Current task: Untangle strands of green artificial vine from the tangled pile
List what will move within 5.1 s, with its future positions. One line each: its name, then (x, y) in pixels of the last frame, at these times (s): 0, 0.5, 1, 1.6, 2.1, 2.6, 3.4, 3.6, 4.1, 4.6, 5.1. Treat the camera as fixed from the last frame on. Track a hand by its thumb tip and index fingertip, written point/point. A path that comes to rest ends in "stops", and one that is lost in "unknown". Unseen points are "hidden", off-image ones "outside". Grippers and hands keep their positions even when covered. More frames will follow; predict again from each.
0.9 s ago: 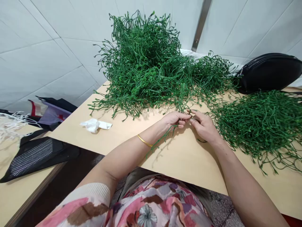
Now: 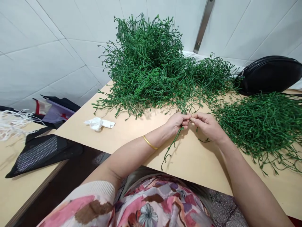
green artificial vine strand: (179, 132) (179, 131) (181, 132) (174, 133) (177, 134) (185, 132) (187, 129) (190, 129) (184, 126) (175, 123) (180, 126)
left hand: (192, 117)/(190, 118) (193, 114)/(191, 115) (196, 119)/(192, 120) (197, 111)/(193, 116) (201, 122)/(193, 123) (193, 121)/(189, 113) (187, 111)/(186, 113) (191, 113)/(189, 115) (190, 115)/(189, 115) (188, 113)/(188, 114) (193, 115)/(192, 116)
right hand: (191, 119)/(191, 124) (194, 115)/(194, 120) (194, 119)/(197, 125) (212, 117)/(213, 127) (199, 114)/(201, 115) (243, 103)/(245, 109) unknown

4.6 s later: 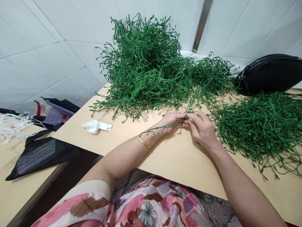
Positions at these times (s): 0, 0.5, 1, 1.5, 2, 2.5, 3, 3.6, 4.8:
green artificial vine strand: (173, 125) (177, 129) (175, 129) (175, 124) (178, 125) (179, 131) (180, 131) (177, 131) (181, 134)
left hand: (186, 115)/(186, 116) (190, 118)/(190, 118) (187, 114)/(188, 115) (188, 110)/(190, 118) (193, 114)/(193, 123) (189, 112)/(185, 121) (191, 115)/(187, 120) (188, 116)/(187, 117) (192, 117)/(189, 120)
right hand: (191, 122)/(185, 116) (190, 120)/(187, 117) (189, 123)/(186, 116) (190, 120)/(189, 117) (192, 121)/(189, 117) (190, 122)/(191, 123) (191, 118)/(192, 121) (194, 116)/(193, 121) (192, 118)/(189, 120)

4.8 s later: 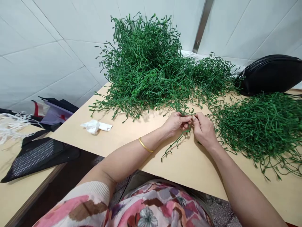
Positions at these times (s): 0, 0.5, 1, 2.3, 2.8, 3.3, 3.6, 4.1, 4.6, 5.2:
green artificial vine strand: (183, 134) (181, 133) (182, 137) (183, 121) (176, 131) (174, 132) (175, 134) (177, 129) (174, 131) (175, 132)
left hand: (193, 117)/(190, 120) (192, 119)/(189, 119) (192, 123)/(192, 122) (187, 114)/(184, 114) (194, 119)/(188, 120) (191, 122)/(189, 122) (191, 122)/(191, 118) (191, 121)/(189, 116) (191, 122)/(190, 115) (189, 126)/(191, 125)
right hand: (194, 118)/(191, 120) (192, 122)/(193, 127) (195, 123)/(196, 131) (191, 131)/(194, 140) (228, 117)/(220, 113) (192, 125)/(184, 118) (194, 123)/(189, 121) (209, 118)/(202, 111) (193, 122)/(188, 120) (193, 123)/(190, 123)

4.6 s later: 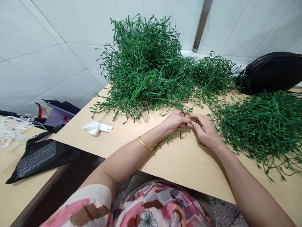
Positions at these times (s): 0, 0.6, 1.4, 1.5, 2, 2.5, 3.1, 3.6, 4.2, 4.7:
green artificial vine strand: (175, 132) (175, 133) (175, 133) (175, 133) (173, 127) (176, 133) (181, 134) (196, 134) (185, 138) (184, 134)
left hand: (191, 122)/(190, 115) (189, 126)/(191, 125) (191, 129)/(190, 130) (193, 129)/(192, 130) (192, 116)/(193, 119) (190, 117)/(190, 119) (197, 124)/(194, 127) (194, 119)/(192, 119) (191, 120)/(190, 118) (193, 115)/(186, 117)
right hand: (193, 123)/(188, 120) (194, 123)/(191, 123) (194, 126)/(193, 130) (194, 126)/(195, 132) (233, 107)/(227, 108) (196, 126)/(188, 121) (198, 119)/(195, 117) (196, 121)/(193, 119) (196, 119)/(194, 118) (193, 120)/(192, 122)

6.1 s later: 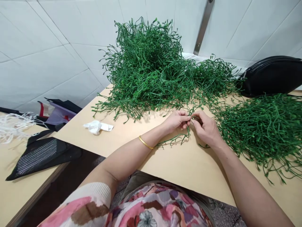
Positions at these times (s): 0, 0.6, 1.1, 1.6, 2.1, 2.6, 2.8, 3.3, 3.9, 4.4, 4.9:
left hand: (192, 118)/(188, 120) (192, 116)/(190, 121) (188, 112)/(184, 113) (186, 111)/(184, 111) (189, 112)/(186, 109) (192, 118)/(189, 120) (193, 119)/(190, 121) (190, 116)/(188, 118) (189, 115)/(187, 115) (190, 117)/(188, 116) (192, 118)/(192, 115)
right hand: (193, 120)/(191, 118) (193, 122)/(193, 127) (234, 108)/(234, 114) (197, 124)/(192, 117) (194, 120)/(190, 111) (196, 121)/(191, 116) (195, 122)/(193, 121) (197, 120)/(192, 115) (200, 122)/(191, 117) (193, 121)/(193, 121) (194, 116)/(193, 115)

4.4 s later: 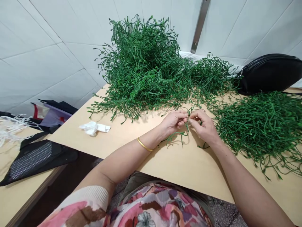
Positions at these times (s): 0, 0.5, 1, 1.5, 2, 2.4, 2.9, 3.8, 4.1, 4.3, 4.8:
green artificial vine strand: (182, 133) (183, 134) (184, 135) (181, 135) (180, 131) (174, 132) (171, 135) (174, 136) (171, 134) stops
left hand: (188, 116)/(186, 115) (190, 117)/(190, 114) (190, 116)/(191, 114) (191, 115)/(190, 114) (182, 112)/(183, 114) (187, 114)/(185, 114) (188, 117)/(186, 117) (186, 117)/(185, 117) (189, 114)/(186, 116) (191, 114)/(187, 119) (183, 109)/(183, 114)
right hand: (191, 120)/(191, 120) (192, 115)/(191, 115) (192, 115)/(193, 123) (192, 114)/(194, 123) (187, 123)/(191, 132) (192, 121)/(188, 118) (191, 121)/(186, 114) (188, 127)/(188, 131) (229, 113)/(224, 112) (275, 102)/(273, 101) (249, 113)/(261, 110)

